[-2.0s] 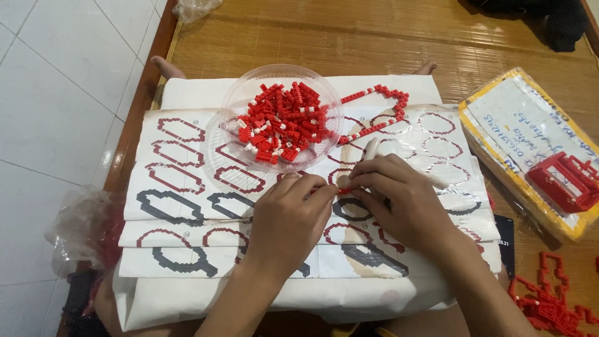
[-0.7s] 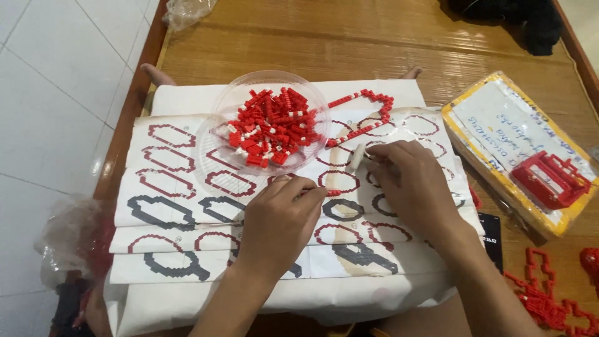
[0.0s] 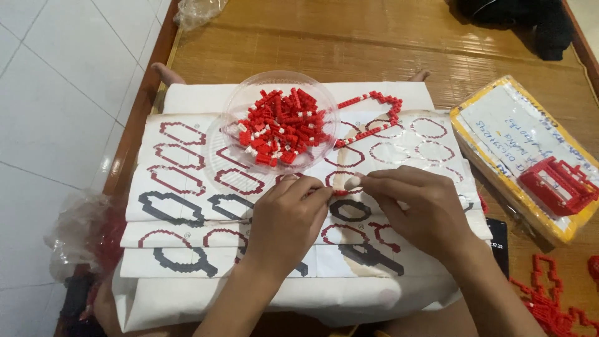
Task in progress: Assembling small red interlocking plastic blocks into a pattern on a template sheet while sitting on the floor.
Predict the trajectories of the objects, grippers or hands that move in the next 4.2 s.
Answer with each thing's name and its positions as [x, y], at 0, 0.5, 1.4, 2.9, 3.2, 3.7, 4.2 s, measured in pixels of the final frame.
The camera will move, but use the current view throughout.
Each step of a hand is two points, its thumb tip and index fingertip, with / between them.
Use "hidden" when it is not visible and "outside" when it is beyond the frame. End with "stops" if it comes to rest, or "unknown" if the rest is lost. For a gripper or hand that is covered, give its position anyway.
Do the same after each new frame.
small white mallet: [355, 183] [347, 185] [364, 157] stops
right hand: [374, 188]/[357, 182] [368, 191]/[353, 187] [380, 166]/[374, 160] [378, 167]/[373, 159] stops

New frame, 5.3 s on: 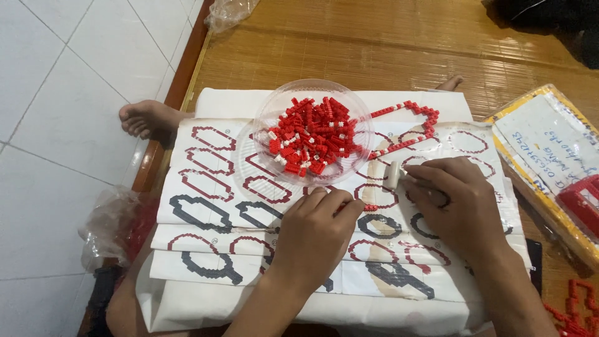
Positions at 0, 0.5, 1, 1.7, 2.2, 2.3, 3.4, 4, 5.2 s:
partly built red block strip: [369, 208] [315, 205] [315, 205] [315, 205] [315, 205] [315, 205] [365, 206] stops
left hand: [351, 205]/[355, 210] [299, 152]/[302, 141] [271, 131]/[271, 127] [261, 122]/[262, 122] [320, 209]/[320, 202] [326, 227]/[328, 222] [348, 207]/[352, 210] [352, 209]/[357, 210] [349, 211]/[361, 204]
right hand: [409, 184]/[408, 172] [349, 163]/[346, 161] [323, 135]/[326, 149] [318, 141]/[317, 153] [351, 169]/[354, 167] [375, 204]/[379, 206] [383, 213]/[380, 204] [376, 209]/[375, 202] [378, 208]/[374, 205]

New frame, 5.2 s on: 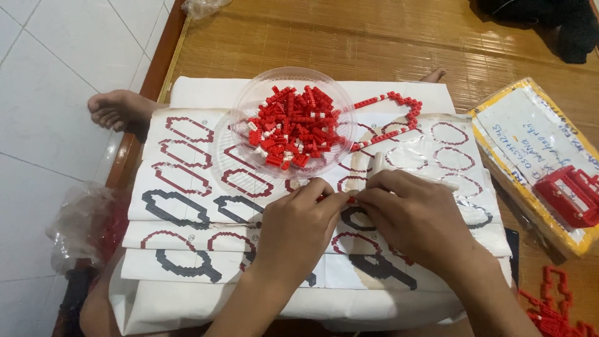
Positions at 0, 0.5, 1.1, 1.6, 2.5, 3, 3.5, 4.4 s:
small white mallet: [384, 166] [379, 167] [372, 197] [366, 198] [373, 175] stops
partly built red block strip: [352, 198] [350, 201] [349, 200] [350, 200] [351, 199] [306, 197] stops
left hand: [335, 205]/[346, 197] [339, 203]/[345, 202] [336, 205]/[343, 202] [340, 203]/[342, 204] [324, 214]/[343, 197] [261, 122]/[264, 115] [253, 133]/[265, 143] [267, 130]/[273, 131]
right hand: [364, 201]/[360, 198] [385, 177]/[382, 173] [388, 202]/[388, 197] [377, 204]/[381, 203] [388, 169]/[387, 158] [324, 117]/[314, 118] [319, 127]/[297, 137] [317, 143]/[304, 149]

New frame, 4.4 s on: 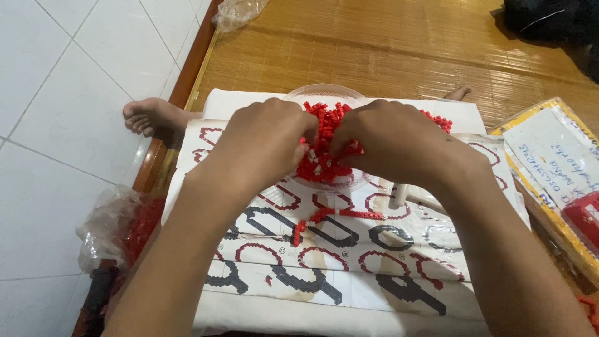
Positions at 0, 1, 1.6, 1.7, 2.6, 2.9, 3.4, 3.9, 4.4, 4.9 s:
partly built red block strip: [334, 212] [334, 212] [334, 212] [334, 212] [334, 212] [334, 212] [334, 212] [380, 217] stops
left hand: [300, 145]/[304, 145] [307, 169]/[312, 173] [317, 143]/[334, 148] [319, 149]/[328, 155] [300, 142]/[305, 137] [294, 135]/[305, 142] [298, 143]/[299, 151] [367, 228]/[375, 215] [365, 224]/[374, 222] [368, 223]/[377, 218]
right hand: [349, 159]/[334, 164] [376, 138]/[353, 139] [384, 125]/[363, 122] [384, 124]/[370, 120] [355, 130]/[346, 136] [348, 136]/[343, 141] [344, 131]/[351, 137] [414, 235]/[405, 214] [399, 232]/[395, 218] [392, 227]/[390, 217]

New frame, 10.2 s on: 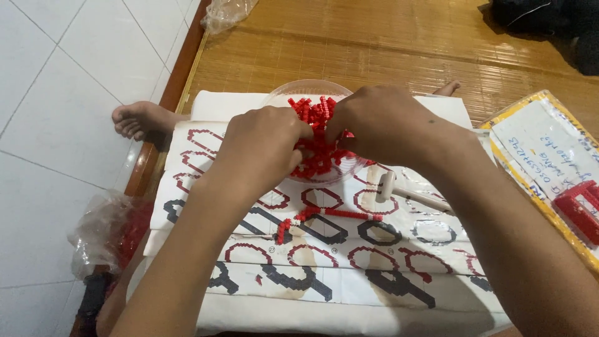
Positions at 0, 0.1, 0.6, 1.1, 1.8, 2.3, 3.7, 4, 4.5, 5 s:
partly built red block strip: [326, 212] [326, 212] [326, 212] [379, 219] [361, 218] [358, 210] [359, 209] [358, 210] [357, 209] [358, 218]
left hand: [294, 151]/[306, 143] [291, 150]/[301, 146] [297, 145]/[298, 142] [367, 229]/[371, 221] [347, 221]/[353, 222] [344, 215]/[351, 214] [347, 214]/[352, 212] [348, 214]/[353, 212] [346, 215]/[352, 211] [344, 221]/[352, 217]
right hand: [345, 142]/[337, 151] [340, 142]/[328, 152] [333, 141]/[326, 139] [396, 229]/[390, 218] [381, 214]/[375, 212] [378, 217]/[365, 203] [370, 217]/[366, 206] [370, 216]/[366, 205] [373, 219]/[371, 217] [406, 190]/[403, 183]

